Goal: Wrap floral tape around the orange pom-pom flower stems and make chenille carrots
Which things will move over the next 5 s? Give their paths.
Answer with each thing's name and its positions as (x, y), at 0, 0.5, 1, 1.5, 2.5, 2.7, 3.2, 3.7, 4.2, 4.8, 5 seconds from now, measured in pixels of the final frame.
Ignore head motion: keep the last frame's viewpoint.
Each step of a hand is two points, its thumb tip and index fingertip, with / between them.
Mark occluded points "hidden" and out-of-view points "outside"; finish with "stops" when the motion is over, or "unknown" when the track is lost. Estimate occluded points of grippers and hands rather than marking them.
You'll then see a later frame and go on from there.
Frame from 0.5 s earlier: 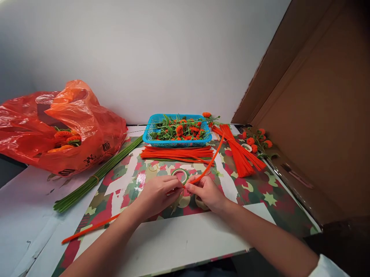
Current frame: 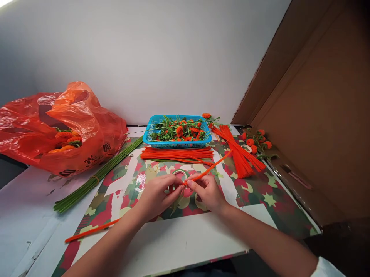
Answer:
long orange chenille stem: (187, 182) (187, 182) (189, 169) (179, 154) (161, 148) (177, 142) (192, 148) (206, 162) (207, 163) (212, 158) (213, 158)
left hand: (181, 186)/(182, 190) (181, 187)/(182, 192) (174, 178)/(176, 179) (144, 159)/(143, 162) (67, 140)/(84, 151) (96, 142)/(99, 147) (136, 153)/(135, 154) (166, 165)/(171, 157) (169, 168)/(168, 155) (180, 155)/(178, 154) (179, 155)/(178, 152)
right hand: (187, 180)/(184, 184) (185, 183)/(184, 186) (214, 158)/(210, 162) (228, 148)/(225, 153) (234, 140)/(230, 145) (261, 136)/(255, 138) (231, 147)/(238, 139) (186, 177)/(181, 178) (186, 179)/(181, 179) (187, 179)/(184, 181) (187, 179)/(185, 181)

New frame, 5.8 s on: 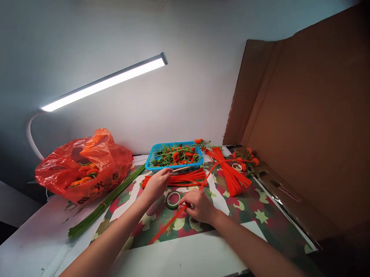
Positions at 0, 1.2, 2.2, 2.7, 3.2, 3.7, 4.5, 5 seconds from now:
long orange chenille stem: (205, 181) (166, 155) (168, 166) (172, 168) (170, 160) (171, 170) (173, 168) (174, 162)
thin wooden stick: (179, 170) (167, 138) (182, 164) (175, 168) (178, 148) (186, 168) (175, 168) (185, 155)
left hand: (171, 177)/(175, 177) (162, 154)/(159, 154) (166, 164)/(162, 167) (174, 169)/(167, 171) (170, 158)/(167, 162) (170, 168)/(167, 170) (175, 169)/(167, 172) (175, 162)/(170, 169)
right hand: (182, 206)/(180, 207) (169, 156)/(170, 164) (176, 162)/(176, 166) (175, 167)/(175, 170) (173, 162)/(171, 165) (176, 172)/(177, 174) (176, 168)/(177, 172) (176, 162)/(176, 165)

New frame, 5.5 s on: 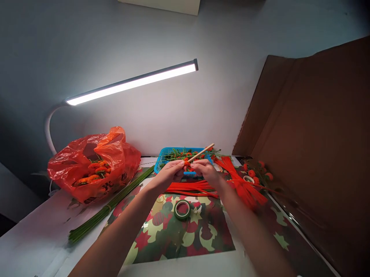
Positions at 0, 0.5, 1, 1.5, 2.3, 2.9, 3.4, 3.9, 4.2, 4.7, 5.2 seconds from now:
long orange chenille stem: (187, 164) (187, 184) (183, 179) (184, 171) (185, 161) (187, 175) (182, 185) (181, 178) (182, 175) (183, 169) (187, 179)
thin wooden stick: (199, 154) (201, 187) (188, 180) (186, 171) (195, 153) (202, 174) (192, 188) (187, 179) (186, 175) (194, 178) (202, 180)
left hand: (187, 162)/(183, 171) (188, 182)/(177, 191) (184, 180)/(176, 188) (183, 171)/(176, 181) (183, 160)/(181, 170) (187, 173)/(181, 184) (182, 186)/(172, 192) (182, 177)/(176, 187) (182, 174)/(175, 183) (180, 169)/(176, 177) (186, 177)/(179, 187)
right hand: (191, 165)/(195, 172) (189, 183)/(202, 183) (184, 177)/(186, 179) (186, 169)/(185, 172) (188, 162)/(186, 167) (189, 179)/(191, 180) (186, 185)/(184, 188) (185, 175)/(183, 177) (185, 171)/(184, 173) (188, 167)/(188, 170) (190, 179)/(193, 184)

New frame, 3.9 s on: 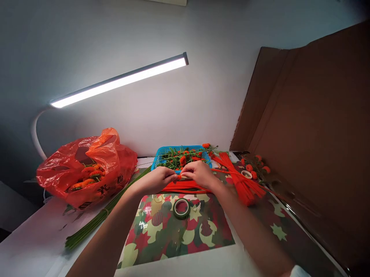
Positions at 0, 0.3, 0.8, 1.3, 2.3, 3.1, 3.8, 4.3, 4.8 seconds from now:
long orange chenille stem: (179, 177) (180, 174) (180, 168) (184, 178) (180, 177) (183, 160) (189, 176) (187, 177) (185, 172)
thin wooden stick: (184, 178) (184, 174) (191, 176) (199, 178) hidden (193, 152) (204, 176) (196, 178) (191, 173)
left hand: (179, 176)/(174, 186) (179, 173)/(172, 183) (177, 168)/(174, 176) (183, 176)/(177, 186) (168, 184)/(173, 185) (180, 161)/(177, 171) (186, 175)/(181, 186) (184, 176)/(177, 185) (183, 173)/(177, 182)
right hand: (182, 174)/(180, 176) (183, 169)/(181, 172) (185, 165)/(185, 169) (187, 177)/(190, 183) (182, 174)/(184, 180) (187, 159)/(183, 165) (192, 178)/(193, 181) (190, 176)/(189, 178) (189, 169)/(187, 171)

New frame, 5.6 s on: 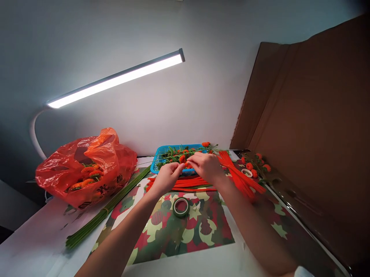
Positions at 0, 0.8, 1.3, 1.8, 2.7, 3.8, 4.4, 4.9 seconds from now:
long orange chenille stem: (187, 165) (183, 159) (185, 161) (191, 155) (179, 163) (184, 168) (181, 163) (178, 165)
left hand: (186, 164)/(176, 175) (181, 158)/(180, 170) (184, 159)/(181, 171) (183, 163)/(181, 163) (180, 159)/(176, 166) (184, 168)/(180, 172) (181, 161)/(179, 167) (178, 161)/(174, 167)
right hand: (188, 161)/(188, 163) (186, 158)/(187, 161) (186, 162)/(184, 160) (194, 153)/(193, 152) (182, 166)/(182, 166) (186, 167)/(186, 171) (181, 166)/(178, 168) (180, 167)/(182, 170)

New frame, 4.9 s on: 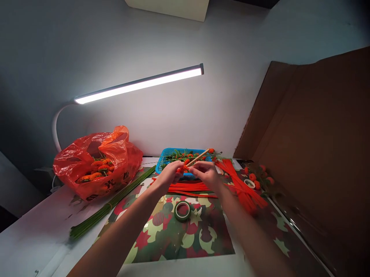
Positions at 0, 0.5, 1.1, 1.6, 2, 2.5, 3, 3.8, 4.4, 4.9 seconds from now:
long orange chenille stem: (185, 168) (191, 178) (190, 181) (190, 176) (191, 172) (188, 168) (190, 168) (190, 177) (191, 170) (189, 165)
thin wooden stick: (197, 158) (203, 178) (204, 185) (194, 178) (197, 170) (201, 161) (202, 161) (196, 179) (199, 169) (201, 160)
left hand: (185, 163)/(180, 169) (192, 177)/(183, 178) (187, 180)/(183, 182) (188, 177)/(185, 180) (193, 175)/(192, 183) (189, 168)/(187, 176) (189, 166)/(189, 170) (190, 178)/(185, 182) (189, 173)/(186, 174) (189, 165)/(187, 172)
right hand: (188, 169)/(188, 173) (190, 180)/(194, 180) (193, 180)/(194, 182) (193, 174)/(194, 176) (194, 171)/(195, 175) (191, 169)/(191, 173) (191, 170)/(193, 174) (193, 175)/(193, 178) (196, 170)/(193, 174) (192, 167)/(189, 169)

